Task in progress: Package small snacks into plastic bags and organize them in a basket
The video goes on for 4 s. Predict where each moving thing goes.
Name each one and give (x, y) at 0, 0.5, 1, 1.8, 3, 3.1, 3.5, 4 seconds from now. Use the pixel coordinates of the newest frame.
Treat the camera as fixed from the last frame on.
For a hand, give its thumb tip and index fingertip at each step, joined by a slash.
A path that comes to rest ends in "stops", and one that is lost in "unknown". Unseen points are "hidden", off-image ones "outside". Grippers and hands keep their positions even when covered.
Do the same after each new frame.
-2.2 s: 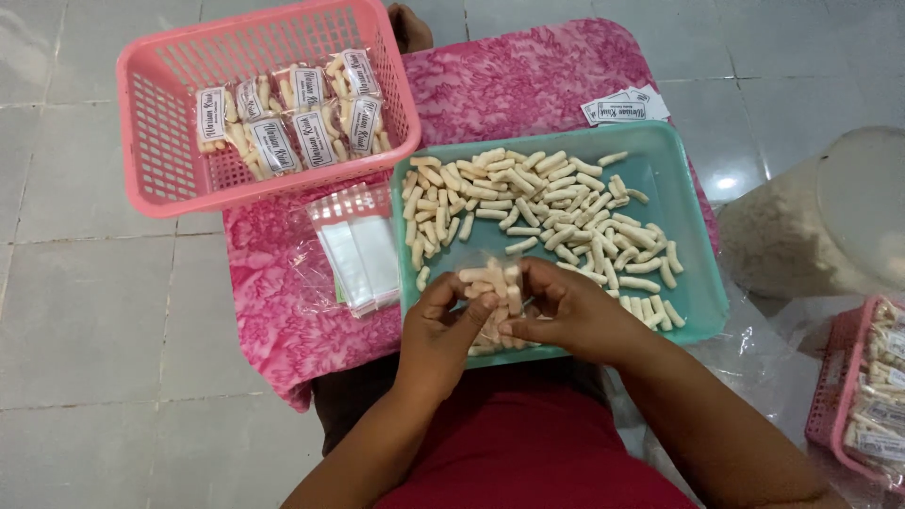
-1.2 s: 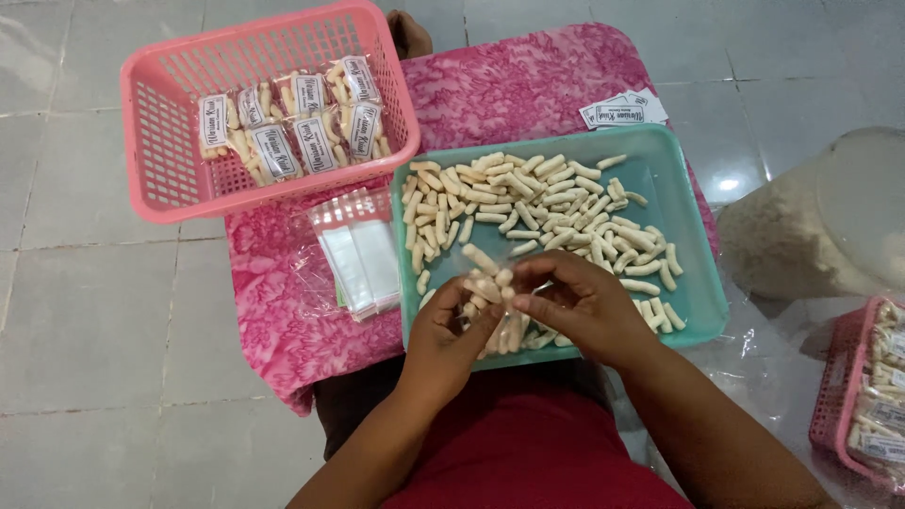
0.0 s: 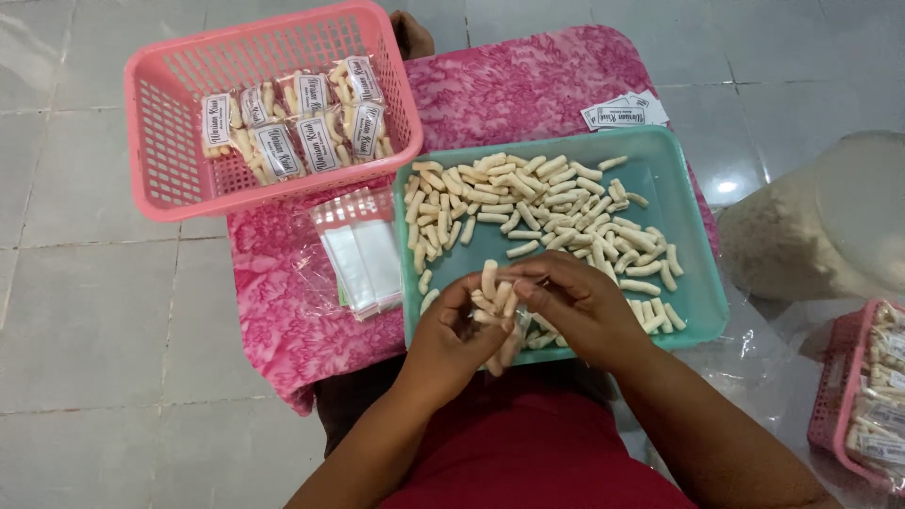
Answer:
clear plastic bag of snack sticks: (495, 311) (487, 307) (501, 310) (499, 307) (480, 300) (483, 300) (496, 307) (496, 310)
left hand: (508, 325)/(500, 290) (477, 295)/(483, 289) (490, 312)/(490, 290) (484, 306)/(487, 280) (495, 311)/(497, 297) stops
right hand: (523, 288)/(506, 274) (513, 322)/(508, 289) (526, 289)/(507, 267) (531, 285)/(517, 271) (506, 292)/(497, 273) (505, 288)/(503, 281) (511, 306)/(520, 300) (518, 307)/(524, 309)

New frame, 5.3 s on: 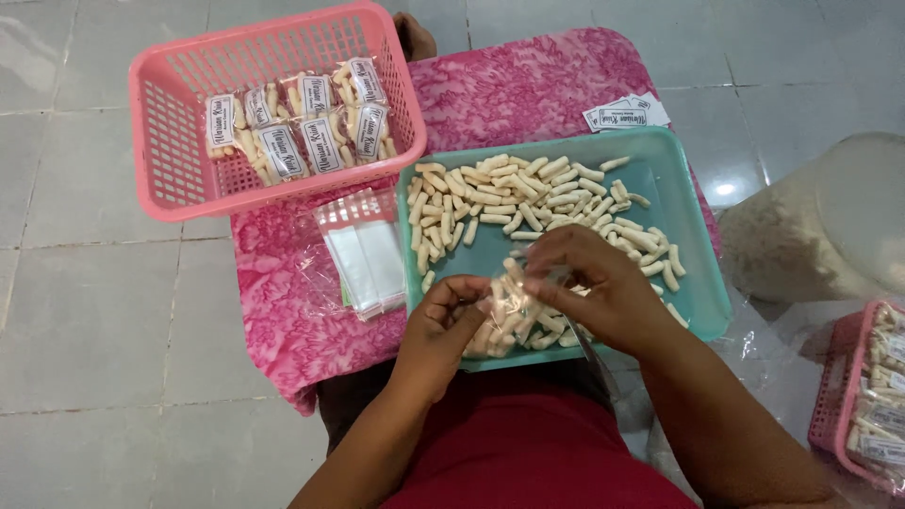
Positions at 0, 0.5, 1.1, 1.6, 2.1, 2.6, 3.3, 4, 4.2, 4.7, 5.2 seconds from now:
left hand: (491, 306)/(490, 285) (501, 305)/(502, 284) (479, 292)/(488, 293) (474, 306)/(492, 285) (503, 308)/(491, 274) (495, 301)/(498, 290) (494, 301)/(491, 286) (493, 299)/(495, 287) (506, 317)/(504, 284) (510, 329)/(503, 276) (503, 315)/(500, 278)
right hand: (534, 285)/(529, 267) (531, 294)/(510, 291) (531, 304)/(529, 296) (531, 305)/(518, 291) (533, 302)/(526, 291) (530, 314)/(527, 291) (522, 309)/(520, 280) (518, 313)/(511, 269) (519, 306)/(508, 262) (538, 276)/(540, 259) (537, 277)/(539, 259)

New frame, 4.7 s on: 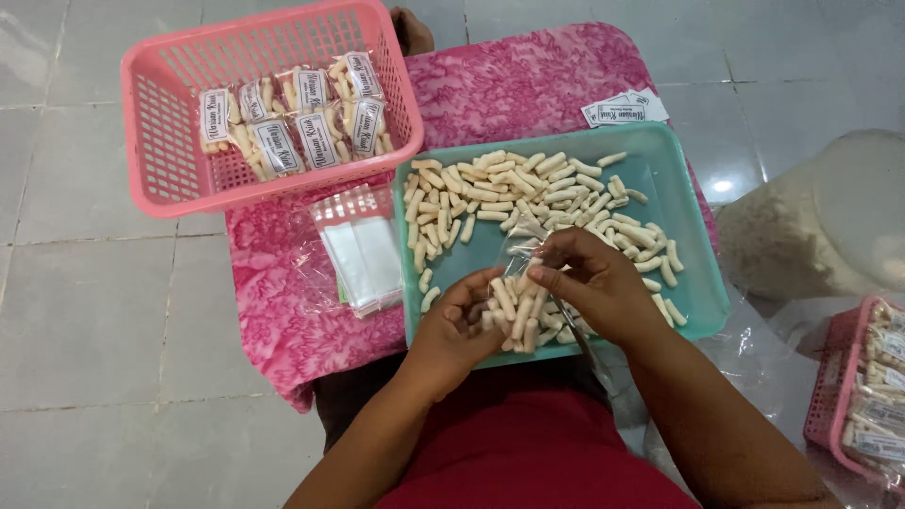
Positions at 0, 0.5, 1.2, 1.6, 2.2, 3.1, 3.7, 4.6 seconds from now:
clear plastic bag of snack sticks: (518, 297) (514, 297) (513, 301) (517, 303) (517, 303) (509, 301) (502, 308) (509, 297)
left hand: (509, 327)/(502, 274) (502, 313)/(500, 276) (494, 314)/(497, 286) (502, 324)/(506, 289) (502, 326)/(508, 292) (503, 311)/(498, 285) (503, 309)/(500, 289) (502, 309)/(493, 277)
right hand: (537, 273)/(540, 257) (537, 274)/(539, 257) (580, 270)/(559, 278) (612, 268)/(595, 293) (585, 288)/(566, 280) (560, 277)/(552, 265) (538, 275)/(527, 272) (555, 257)/(545, 257)

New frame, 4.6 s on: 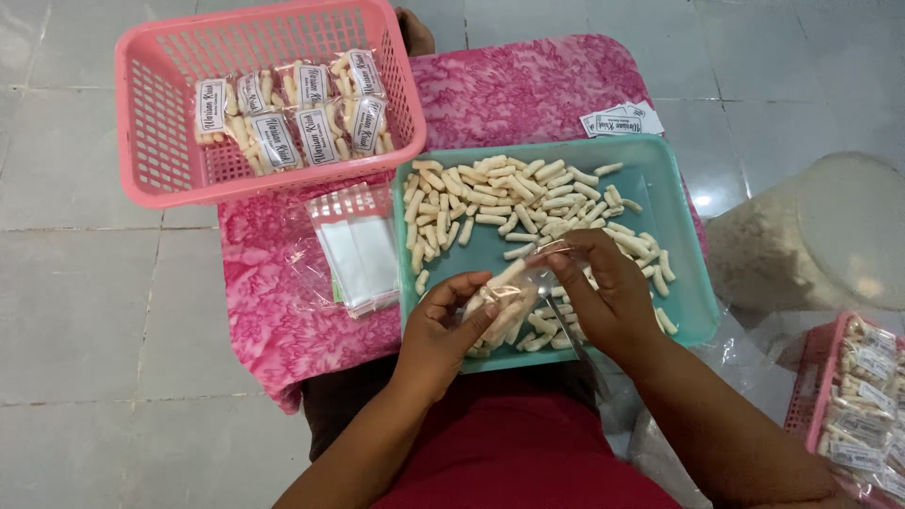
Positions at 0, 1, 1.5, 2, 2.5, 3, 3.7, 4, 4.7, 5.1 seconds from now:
clear plastic bag of snack sticks: (506, 298) (507, 300) (516, 297) (517, 297) (515, 303) (488, 306) (478, 342) (480, 347) (492, 349) (480, 362)
left hand: (498, 310)/(489, 278) (514, 323)/(503, 294) (505, 345)/(498, 294) (501, 337)/(503, 295) (498, 338)/(491, 307) (478, 338)/(471, 301) (474, 335)/(469, 316) (472, 333)/(475, 319) (483, 335)/(482, 315) (477, 329)/(467, 319)
right hand: (554, 259)/(544, 259) (537, 283)/(536, 270) (539, 321)/(523, 285) (537, 315)/(525, 272) (515, 336)/(503, 291) (520, 308)/(515, 245) (494, 318)/(488, 288) (506, 317)/(500, 305) (505, 322)/(498, 317) (516, 327)/(508, 301)

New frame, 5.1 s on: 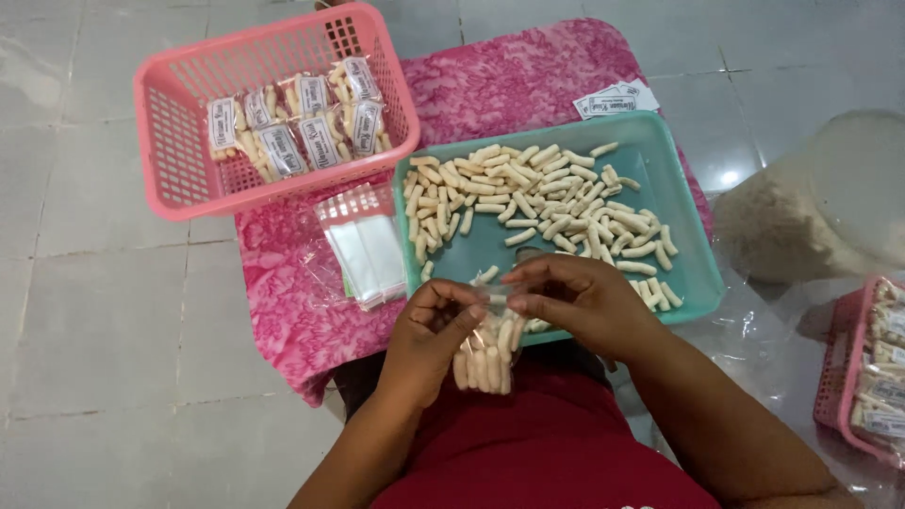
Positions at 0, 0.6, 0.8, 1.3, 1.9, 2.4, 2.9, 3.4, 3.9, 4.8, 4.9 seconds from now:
clear plastic bag of snack sticks: (488, 344) (495, 334) (496, 337) (470, 324) (435, 309) (420, 319) (416, 296) (441, 315) (467, 332) (421, 274) (415, 273)
white printed paper label: (607, 103) (607, 103) (607, 103) (607, 103) (629, 96) (633, 58) (525, 215) (464, 278) (510, 368) (548, 230) (557, 216)
left hand: (483, 313)/(474, 304) (477, 303)/(495, 298) (478, 303)/(496, 295) (449, 297)/(463, 284) (407, 279)/(417, 255) (395, 287)/(379, 247) (412, 287)/(381, 244) (445, 318)/(404, 249) (454, 328)/(488, 272) (411, 288)/(361, 236) (408, 287)/(356, 238)
right hand: (520, 308)/(512, 285) (522, 308)/(514, 274) (533, 292)/(520, 269) (614, 160)/(611, 146) (628, 114)/(639, 88) (646, 62)/(649, 43) (542, 214)/(520, 197) (482, 264)/(464, 260) (545, 368)/(508, 362) (559, 236)/(547, 211) (567, 224)/(557, 197)

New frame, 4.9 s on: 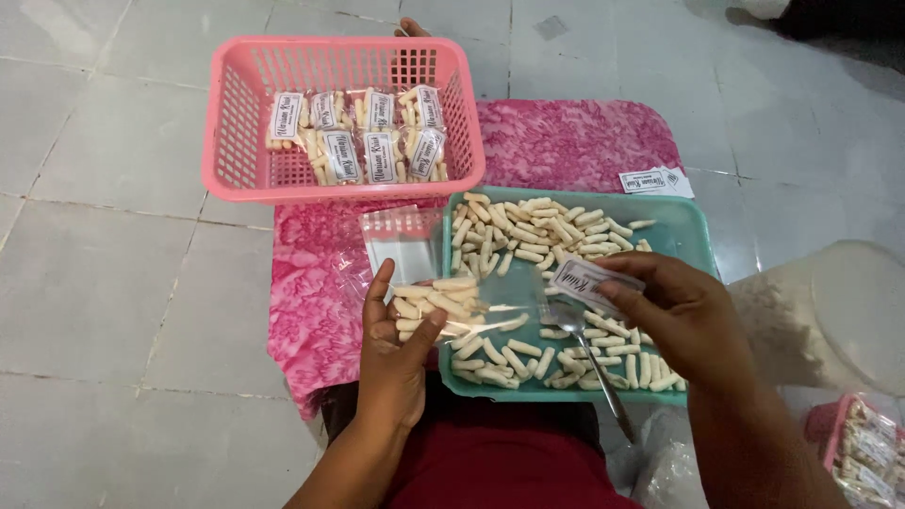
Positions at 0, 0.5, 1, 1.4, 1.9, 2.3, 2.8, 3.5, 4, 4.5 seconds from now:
clear plastic bag of snack sticks: (447, 310) (463, 317) (538, 337) (519, 353) (472, 305) (478, 311) (492, 311) (509, 320) (515, 309) (511, 311)
white printed paper label: (595, 284) (569, 299) (583, 327) (586, 352) (621, 280) (585, 292) (536, 301) (530, 314) (532, 301) (519, 308)
left hand: (441, 322)/(392, 262) (457, 335)/(405, 270) (432, 323)/(472, 279) (495, 367)/(518, 321) (458, 328)/(457, 297) (469, 337)/(457, 302) (473, 336)/(465, 300) (471, 331)/(481, 311) (462, 327)/(475, 302) (477, 335)/(477, 289)
right hand: (610, 294)/(601, 267) (577, 308)/(578, 256) (599, 345)/(597, 333) (604, 371)/(603, 371) (638, 282)/(632, 268) (598, 288)/(584, 278) (568, 291)/(541, 256) (567, 316)/(546, 258) (606, 275)/(573, 285) (590, 317)/(578, 270)

